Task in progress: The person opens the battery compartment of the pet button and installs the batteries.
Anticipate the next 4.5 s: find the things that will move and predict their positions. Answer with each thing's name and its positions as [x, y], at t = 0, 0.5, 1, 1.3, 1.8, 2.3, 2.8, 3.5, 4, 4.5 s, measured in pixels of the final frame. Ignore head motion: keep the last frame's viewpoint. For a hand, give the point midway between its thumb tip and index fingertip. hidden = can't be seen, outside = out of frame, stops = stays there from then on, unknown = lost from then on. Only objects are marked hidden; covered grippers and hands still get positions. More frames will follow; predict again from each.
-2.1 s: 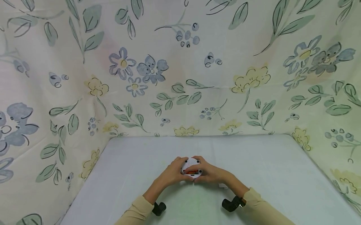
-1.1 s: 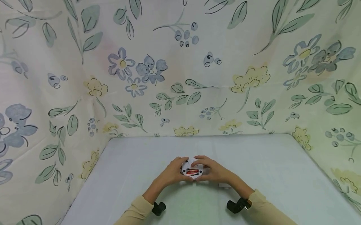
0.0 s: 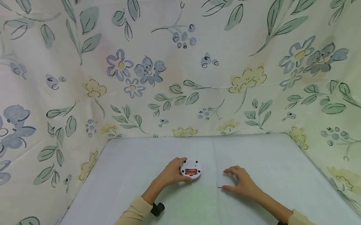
white battery cover: [224, 184] [225, 181] [226, 175] [223, 170] [206, 165] [198, 164] [195, 166] stops
right hand: [222, 182] [223, 184] [225, 177] [219, 172] [204, 167] [196, 167] [193, 169] stops

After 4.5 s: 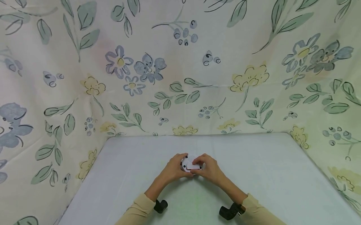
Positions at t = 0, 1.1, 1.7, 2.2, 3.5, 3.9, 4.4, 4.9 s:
right hand: [192, 170] [190, 171] [192, 164] [192, 164] [194, 164] stops

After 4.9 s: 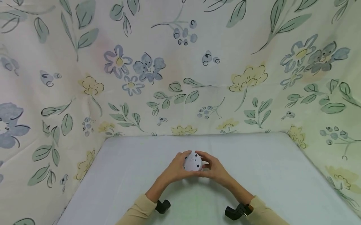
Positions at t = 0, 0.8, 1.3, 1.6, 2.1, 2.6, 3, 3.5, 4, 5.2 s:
pink and white pet button: [193, 162] [194, 164] [198, 164] [199, 165] [199, 166] [199, 166] [200, 167] [200, 169] stops
left hand: [194, 163] [195, 162] [199, 162] [200, 164] [200, 165] [199, 167] [200, 169] [199, 169] [197, 169] [196, 171]
right hand: [195, 164] [195, 166] [198, 167] [198, 168] [199, 168] [201, 169] stops

